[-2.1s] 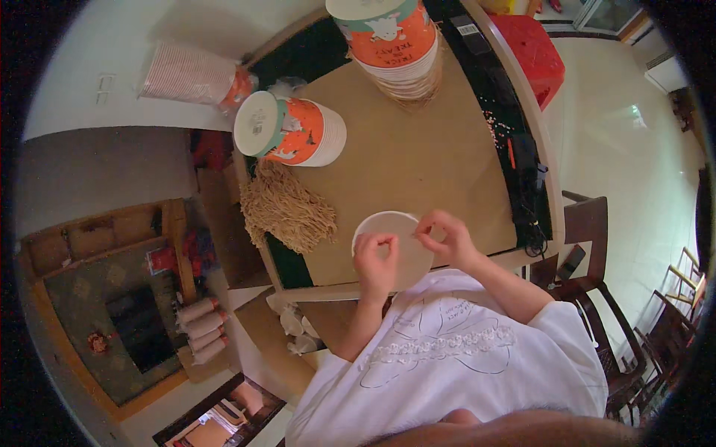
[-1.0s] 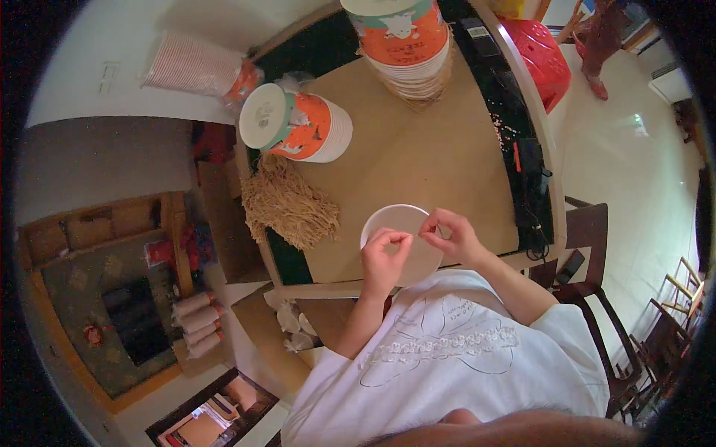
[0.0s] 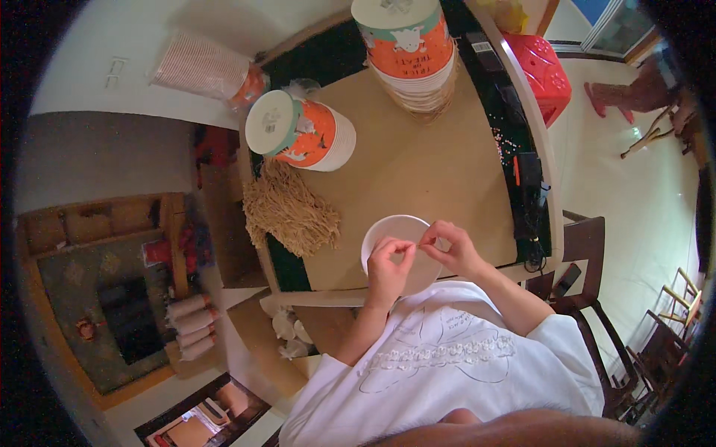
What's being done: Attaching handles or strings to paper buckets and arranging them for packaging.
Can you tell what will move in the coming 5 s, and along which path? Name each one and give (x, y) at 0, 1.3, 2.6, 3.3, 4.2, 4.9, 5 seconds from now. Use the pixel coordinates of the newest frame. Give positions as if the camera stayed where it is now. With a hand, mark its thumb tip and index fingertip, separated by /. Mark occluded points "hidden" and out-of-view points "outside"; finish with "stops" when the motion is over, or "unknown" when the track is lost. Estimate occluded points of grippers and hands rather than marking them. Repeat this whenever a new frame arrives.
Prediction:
left hand: (411, 247)/(409, 246) (408, 249)/(407, 247) (409, 250)/(406, 248) (409, 249)/(407, 248) (408, 244)/(406, 243) (411, 232)/(412, 234) (415, 232)/(414, 232)
right hand: (424, 249)/(425, 245) (424, 248)/(426, 244) (423, 251)/(422, 248) (426, 249)/(426, 245) (435, 221)/(436, 214) (430, 243)/(426, 234) (428, 241)/(421, 230)

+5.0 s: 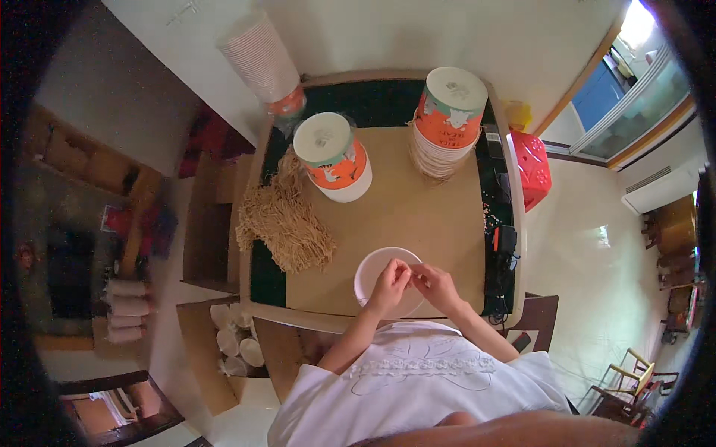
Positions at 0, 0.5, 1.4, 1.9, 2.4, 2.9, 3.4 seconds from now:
paper bucket with white interior: (390, 283) (395, 292) (404, 284) (401, 294) (395, 293) (421, 278) (426, 299)
tan twine string: (412, 275) (414, 278) (438, 273) (429, 290) (421, 284) (430, 272) (411, 261)
left hand: (408, 270)/(407, 270) (404, 269)/(398, 260) (419, 288)/(419, 272) (423, 292)/(420, 291) (413, 290)/(412, 287) (423, 297)/(428, 275) (402, 264)/(403, 248)
right hand: (417, 280)/(414, 269) (430, 281)/(425, 275) (447, 273)/(448, 276) (450, 272)/(455, 272) (436, 286)/(432, 281) (437, 229)/(436, 227) (425, 245)/(424, 243)

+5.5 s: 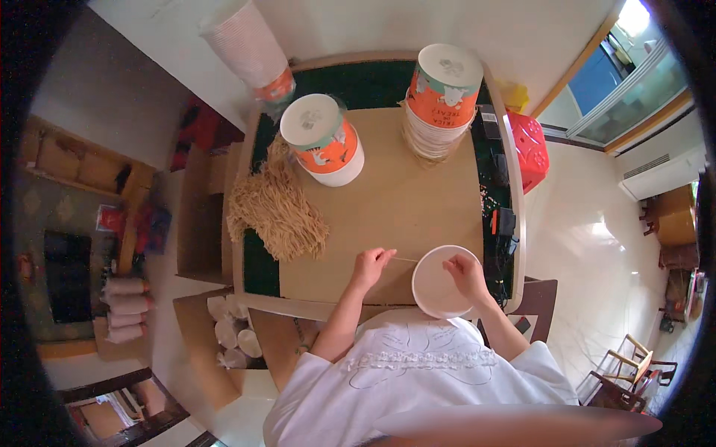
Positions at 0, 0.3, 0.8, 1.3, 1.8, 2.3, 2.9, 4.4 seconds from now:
tan twine string: (405, 259) (405, 257) (406, 263) (406, 269) (411, 265) (414, 250) stops
left hand: (391, 251)/(384, 263) (388, 252)/(386, 262) (394, 263)/(390, 267) (396, 267)/(396, 270) (404, 264)/(403, 271) (409, 245)/(410, 252) (419, 250)/(423, 248) (415, 248)/(414, 248)
right hand: (447, 265)/(448, 267) (447, 266)/(448, 267) (454, 266)/(455, 265) (458, 265)/(459, 264) (452, 269)/(453, 268) (415, 250)/(419, 243) (423, 243)/(425, 243) (418, 242)/(420, 243)

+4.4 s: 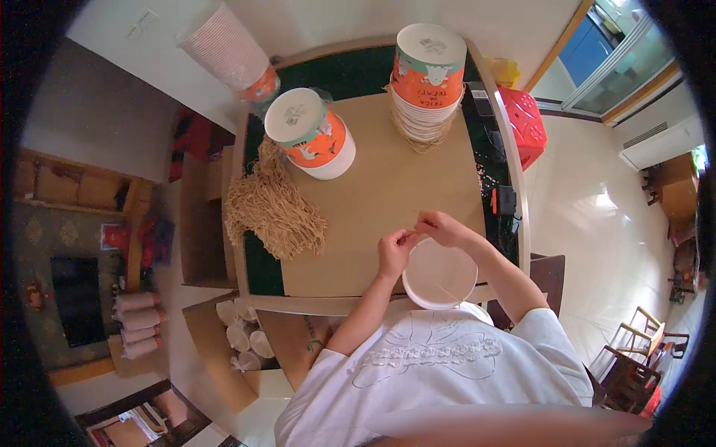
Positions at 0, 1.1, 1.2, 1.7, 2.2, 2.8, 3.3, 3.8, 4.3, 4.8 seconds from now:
tan twine string: (413, 234) (412, 236) (412, 236) (412, 239) (409, 241) (407, 242) (409, 239) (405, 240) (402, 260) (403, 248)
left hand: (414, 234)/(413, 235) (411, 244)/(413, 237) (411, 244)/(414, 239) (408, 241)/(411, 240) (403, 236)/(408, 240) (402, 241)/(407, 239) (407, 241)/(409, 235) (403, 238)/(405, 237) (399, 241)/(402, 239) (398, 243)/(400, 237)
right hand: (416, 228)/(419, 229) (419, 228)/(419, 228) (417, 229)/(417, 228) (418, 235)/(419, 235) (416, 242)/(417, 239) (415, 242)/(415, 239) (413, 241)/(416, 238) (413, 240)/(415, 237) (416, 237)/(418, 236) (405, 244)/(410, 239)

